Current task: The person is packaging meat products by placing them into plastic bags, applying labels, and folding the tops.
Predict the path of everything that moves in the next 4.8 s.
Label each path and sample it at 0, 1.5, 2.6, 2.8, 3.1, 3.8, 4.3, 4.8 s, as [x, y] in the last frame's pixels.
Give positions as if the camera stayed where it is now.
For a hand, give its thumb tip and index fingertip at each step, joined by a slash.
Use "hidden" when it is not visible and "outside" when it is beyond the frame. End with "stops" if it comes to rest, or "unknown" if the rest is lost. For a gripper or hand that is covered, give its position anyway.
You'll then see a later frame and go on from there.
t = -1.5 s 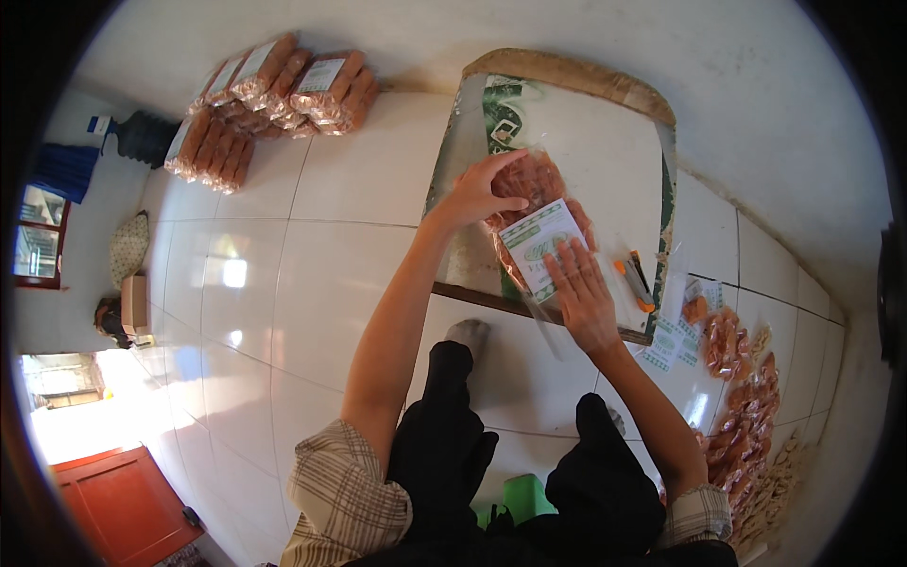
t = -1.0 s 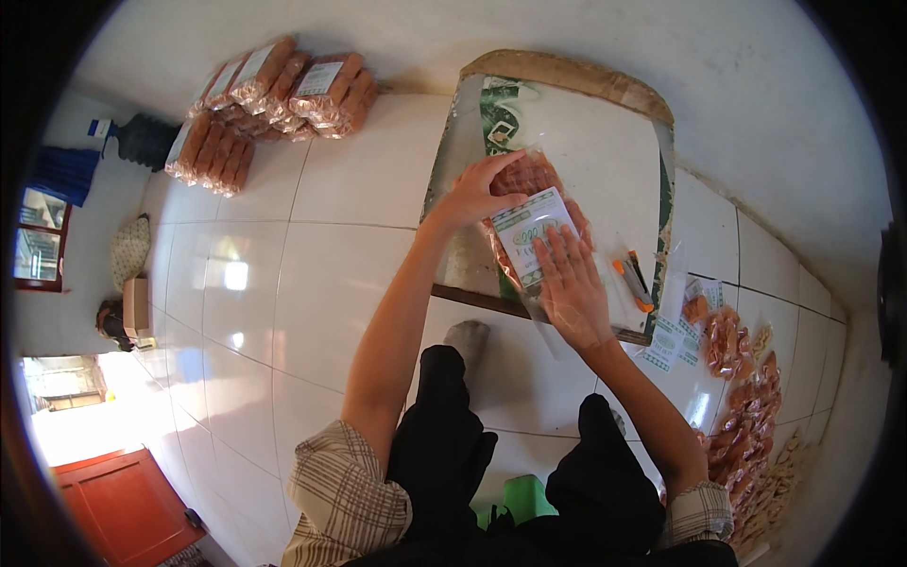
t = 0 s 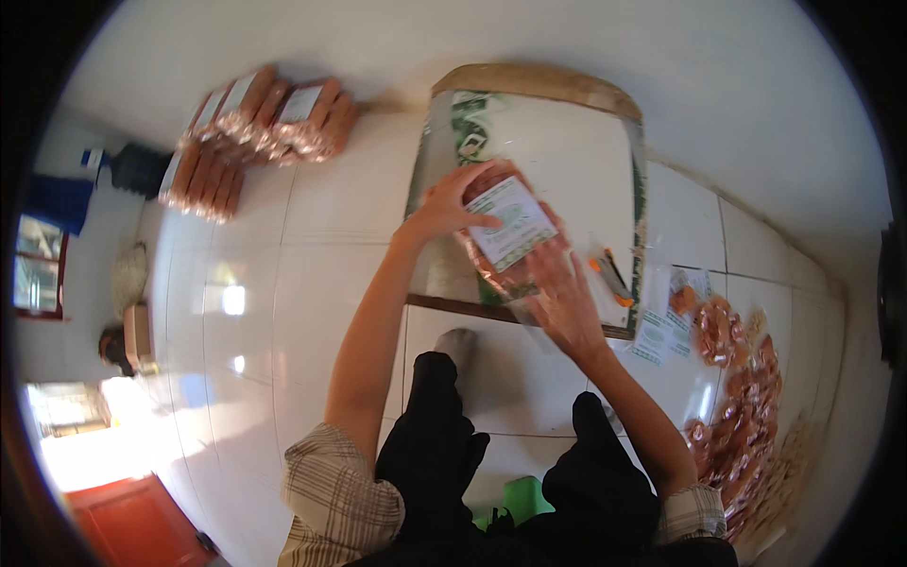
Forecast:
large clear plastic bag of meat products: [513, 231] [530, 237] [502, 241] [537, 253] [499, 273] [506, 278] [499, 277] [495, 272]
small packet of orange meat slices: [685, 301] [693, 311] [546, 277] [552, 245] [512, 252] [517, 251] [498, 252] [493, 247]
left hand: [499, 227]/[491, 165] [694, 304]/[678, 282] [517, 306]/[503, 307] [502, 222]/[485, 216] [452, 194]/[433, 177] [488, 288]/[470, 220] [489, 291]/[466, 234] [486, 287]/[463, 239]
right hand: [533, 295]/[532, 255] [699, 322]/[697, 310] [557, 274]/[576, 249] [571, 241]/[598, 200] [548, 255]/[549, 251] [521, 227]/[523, 229] [502, 237]/[503, 235] [494, 234]/[499, 227]

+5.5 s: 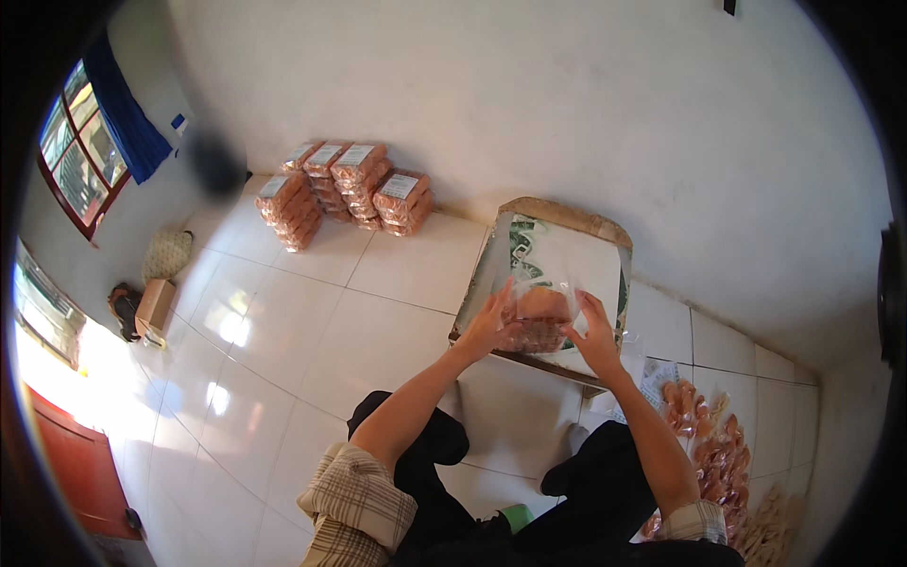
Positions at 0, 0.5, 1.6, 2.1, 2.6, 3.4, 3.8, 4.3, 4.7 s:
large clear plastic bag of meat products: [539, 318] [537, 322] [536, 328] [533, 326] [542, 327] [552, 334] [558, 334] [545, 330] [549, 326]
left hand: [520, 327]/[514, 279] [521, 334]/[540, 305] [551, 301]/[550, 297] [521, 329]/[511, 304] [541, 334]/[540, 310] [545, 310]/[536, 305] [548, 313]/[541, 311] stops
right hand: [569, 325]/[577, 290] [553, 336]/[564, 295] [553, 323]/[548, 313] [549, 317]/[544, 309] [555, 310]/[551, 305] [557, 316]/[574, 283] [558, 336]/[578, 322] [561, 320]/[564, 311] [561, 309]/[565, 305]

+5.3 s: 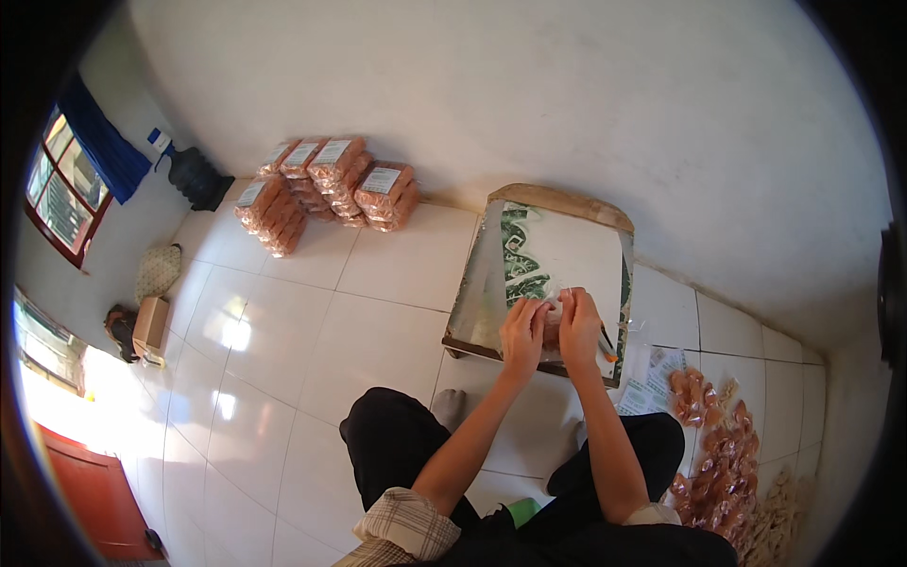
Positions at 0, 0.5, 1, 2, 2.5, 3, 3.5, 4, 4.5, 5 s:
left hand: [545, 306]/[544, 306] [551, 303]/[550, 300] [528, 318]/[521, 306] [555, 319]/[543, 311] [549, 317]/[542, 317] [549, 303]/[547, 307] [548, 295]/[546, 298] [551, 306]/[546, 307] [561, 303]/[551, 306] [535, 310]/[529, 309]
right hand: [562, 295]/[567, 296] [559, 295]/[564, 288] [558, 313]/[560, 308] [568, 315]/[568, 310] [567, 304]/[570, 304] [568, 279]/[573, 281] [562, 341]/[572, 312] [561, 321]/[562, 304] [563, 316]/[562, 309] [562, 318]/[562, 315]

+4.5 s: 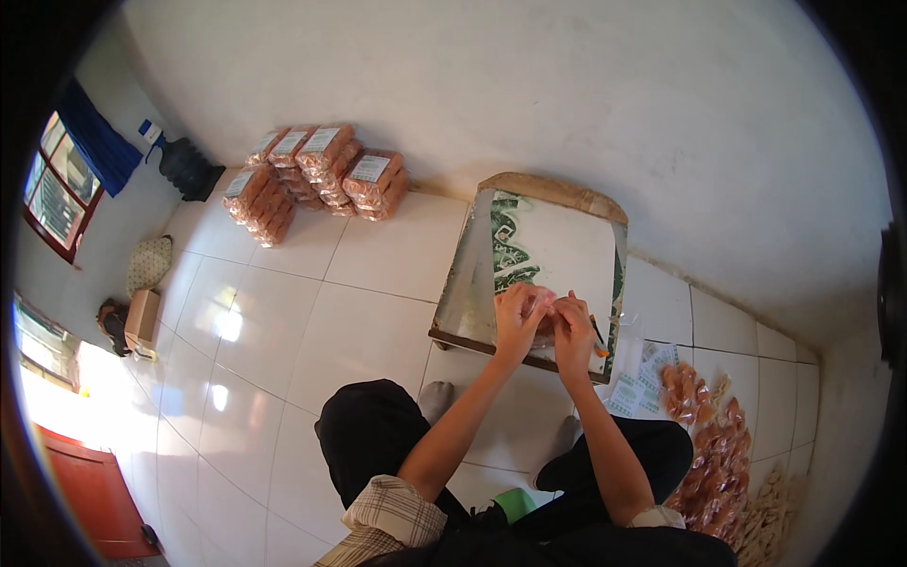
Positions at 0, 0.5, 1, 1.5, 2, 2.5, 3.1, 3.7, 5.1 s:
large clear plastic bag of meat products: [544, 318] [543, 324] [535, 325] [546, 325] [555, 328] [546, 333] [546, 338] [551, 323] [548, 321]
left hand: [552, 297]/[542, 300] [525, 303]/[518, 303] [557, 339]/[547, 306] [549, 321]/[549, 297] [550, 319]/[547, 305] [548, 333]/[543, 320] [551, 336]/[547, 327] [556, 295]/[548, 289] [545, 320]/[541, 311]
right hand: [554, 311]/[553, 303] [553, 312]/[553, 309] [561, 314]/[560, 312] [563, 321]/[560, 313] [596, 306]/[601, 287] [556, 328]/[561, 325] [560, 326]/[563, 326] [572, 301]/[576, 292] [561, 319]/[559, 312]

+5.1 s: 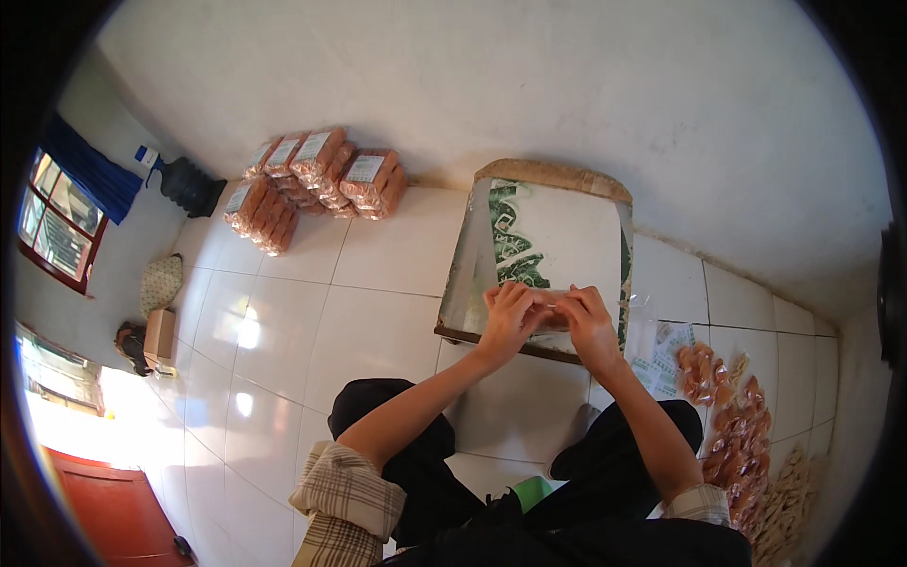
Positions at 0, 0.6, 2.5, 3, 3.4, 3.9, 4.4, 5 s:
large clear plastic bag of meat products: [550, 313] [555, 321] [548, 319] [542, 319] [543, 324] [547, 308] [554, 285] [558, 303]
left hand: [547, 312]/[543, 304] [555, 315]/[547, 315] [550, 301]/[543, 304] [544, 306]/[536, 307] [544, 318]/[536, 316] [544, 296]/[545, 287] [545, 273]/[549, 265] [557, 302]/[554, 297]
right hand: [564, 310]/[560, 303] [567, 312]/[575, 303] [563, 318]/[563, 302] [560, 319]/[559, 307] [560, 327]/[558, 313] [567, 296]/[562, 287] [573, 275]/[567, 269] [571, 299]/[576, 297]

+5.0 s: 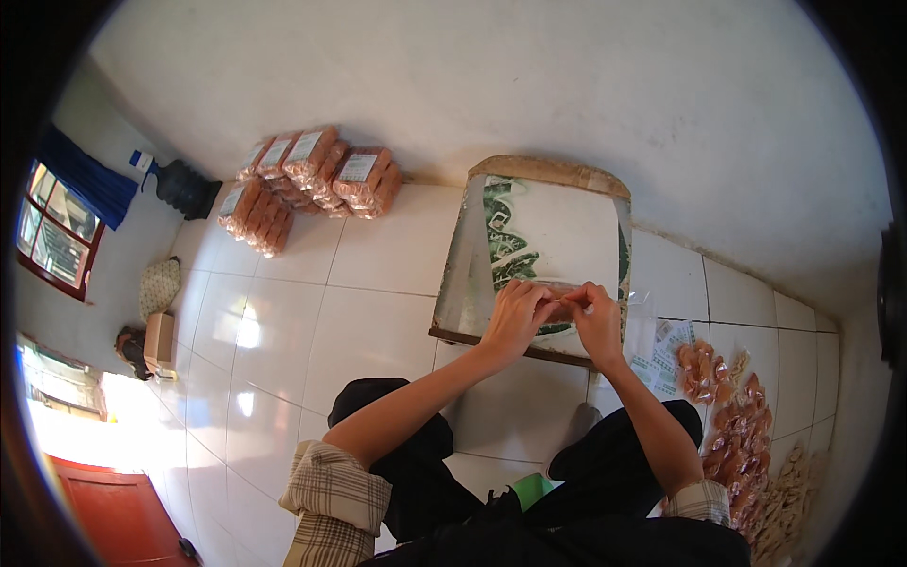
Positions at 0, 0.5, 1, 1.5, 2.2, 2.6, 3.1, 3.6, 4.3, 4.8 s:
large clear plastic bag of meat products: [554, 305] [548, 300] [544, 297] [559, 290] [557, 289] [551, 282] [557, 290] [559, 280] [559, 257] [563, 255]
left hand: [552, 303]/[550, 299] [552, 295]/[546, 294] [546, 295]/[536, 294] [545, 306]/[550, 290] [536, 307]/[550, 294] [542, 303]/[548, 291] [548, 304]/[548, 291] [547, 287]/[554, 273] [555, 299]/[556, 308] [564, 301]/[562, 307]
right hand: [567, 301]/[572, 298] [561, 309]/[563, 291] [560, 307]/[563, 297] [566, 301]/[566, 294] [562, 303]/[564, 290] [558, 311]/[563, 299] [562, 302]/[560, 292] [559, 293]/[562, 274] [574, 300]/[577, 297] [581, 303]/[580, 297]

